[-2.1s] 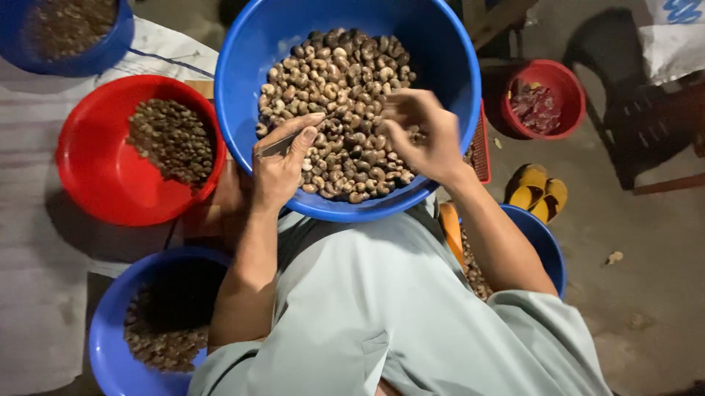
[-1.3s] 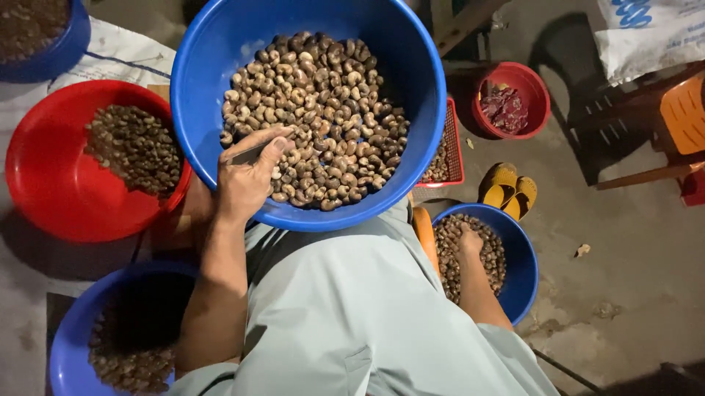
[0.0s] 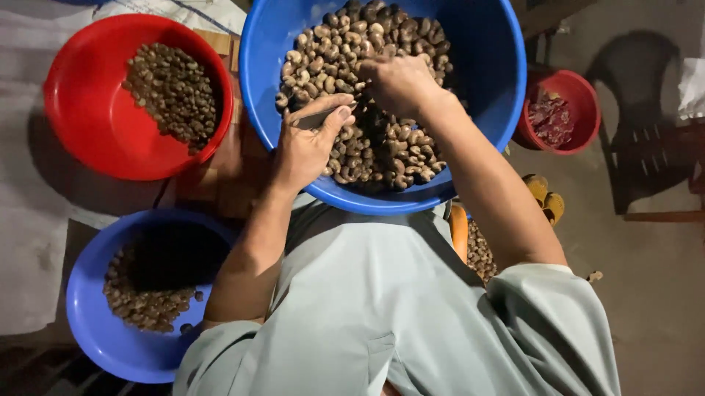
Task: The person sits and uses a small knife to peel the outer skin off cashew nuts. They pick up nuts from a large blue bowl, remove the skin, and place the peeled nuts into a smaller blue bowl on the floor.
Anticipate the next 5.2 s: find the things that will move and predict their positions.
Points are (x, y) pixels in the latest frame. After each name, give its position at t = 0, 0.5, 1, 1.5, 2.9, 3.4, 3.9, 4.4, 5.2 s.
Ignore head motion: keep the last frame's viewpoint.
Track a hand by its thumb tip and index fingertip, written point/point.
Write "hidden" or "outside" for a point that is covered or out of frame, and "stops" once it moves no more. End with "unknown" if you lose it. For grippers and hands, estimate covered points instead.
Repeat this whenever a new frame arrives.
small metal peeling knife: (314, 119) (316, 116) (299, 106) (299, 108) (301, 110) (308, 116) (307, 112) (314, 114) (315, 113)
brown cashew nut: hidden hidden (334, 79) (342, 78) (351, 79) (528, 148) hidden hidden hidden
left hand: (345, 114)/(350, 101) (351, 105)/(359, 96) (330, 89)/(335, 79) (329, 88)/(334, 73) (334, 94)/(339, 86) (346, 104)/(352, 97) (340, 99)/(346, 92) (345, 109)/(350, 96) (347, 110)/(353, 98)
right hand: (370, 87)/(370, 79) (367, 106)/(365, 75) (353, 97)/(347, 74) (359, 84)/(337, 59) (355, 99)/(350, 75) (549, 126)/(572, 113) (496, 235)/(503, 241) (551, 106)/(573, 89) (381, 80)/(386, 65)

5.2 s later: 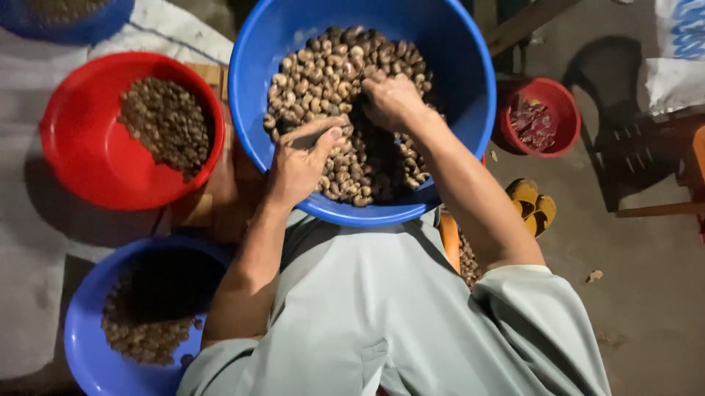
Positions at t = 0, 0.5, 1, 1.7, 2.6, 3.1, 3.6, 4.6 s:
small metal peeling knife: (306, 140) (294, 137) stops
brown cashew nut: hidden (337, 109) (332, 113) (339, 114) (338, 120) (337, 120) (336, 124) (408, 125)
left hand: (337, 135)/(342, 125) (323, 119)/(330, 111) (318, 119)/(327, 107) (320, 120)/(330, 109) (327, 123)/(333, 116) (326, 124)/(331, 115) (328, 122)/(331, 114) (325, 126)/(329, 120)
right hand: (368, 105)/(372, 91) (345, 114)/(347, 104) (336, 121)/(327, 98) (339, 129)/(333, 104) (334, 137)/(339, 106) (330, 138)/(341, 108) (329, 139)/(345, 116) (411, 121)/(428, 91)

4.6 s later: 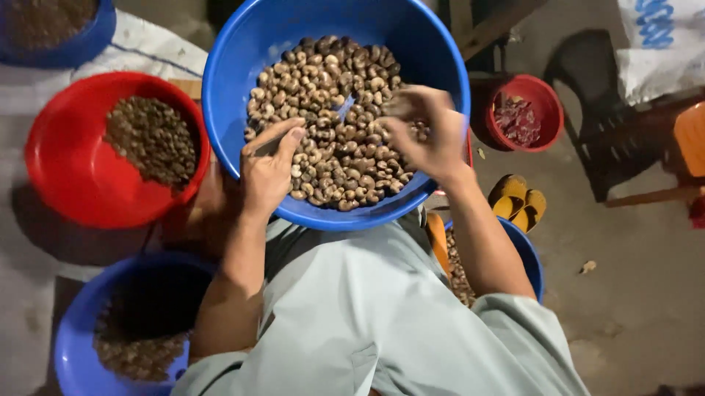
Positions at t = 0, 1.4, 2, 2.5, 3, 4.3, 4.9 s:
brown cashew nut: hidden hidden hidden (314, 109) (304, 118) stops
left hand: (302, 129)/(305, 123) (305, 139)/(309, 126) (304, 139)/(306, 126) (299, 132)/(300, 118) (290, 120)/(299, 107) (289, 121)/(296, 112) (283, 120)/(291, 109)
right hand: (385, 119)/(399, 89) (510, 127)/(519, 116) (322, 101)/(309, 86) (323, 110)/(324, 96) (312, 124)/(309, 114) (305, 126)/(310, 118) (301, 130)/(306, 115)

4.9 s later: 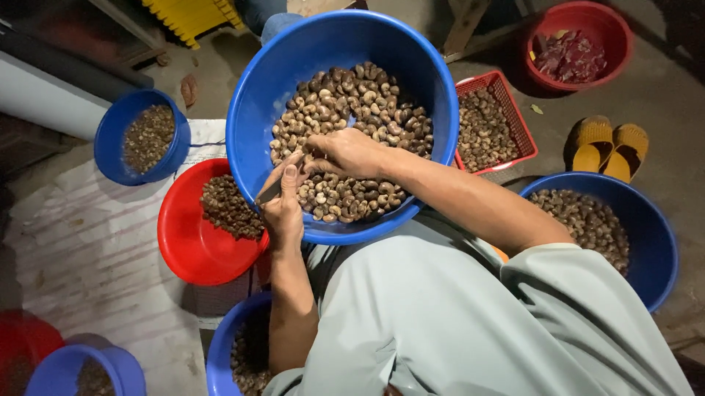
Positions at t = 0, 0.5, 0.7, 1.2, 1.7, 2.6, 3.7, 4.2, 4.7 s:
brown cashew nut: (305, 158) (306, 160) (306, 160) (308, 160) (308, 160) (513, 131) hidden hidden hidden
left hand: (286, 168)/(293, 156) (288, 168)/(296, 157) (284, 170)/(291, 158) (288, 168)/(296, 156) (293, 170)/(299, 158) (298, 170)/(304, 165) (293, 175)/(294, 162) (293, 176)/(295, 163) (283, 173)/(288, 159)
right hand: (308, 168)/(312, 153) (310, 169)/(319, 155) (309, 171)/(318, 155) (310, 163)/(314, 154) (314, 167)/(314, 155) (516, 103)/(529, 97) (363, 123)/(329, 102) (329, 139)/(319, 123) (317, 141)/(314, 131)

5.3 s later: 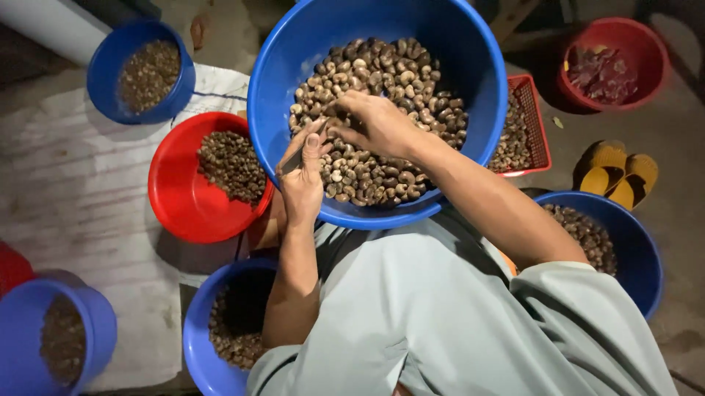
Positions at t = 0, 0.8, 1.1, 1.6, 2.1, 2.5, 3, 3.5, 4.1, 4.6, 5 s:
right hand: (335, 132)/(339, 116) (326, 140)/(333, 128) (328, 144)/(332, 120) (331, 148)/(332, 119) (331, 148)/(339, 127) (334, 148)/(339, 127) stops

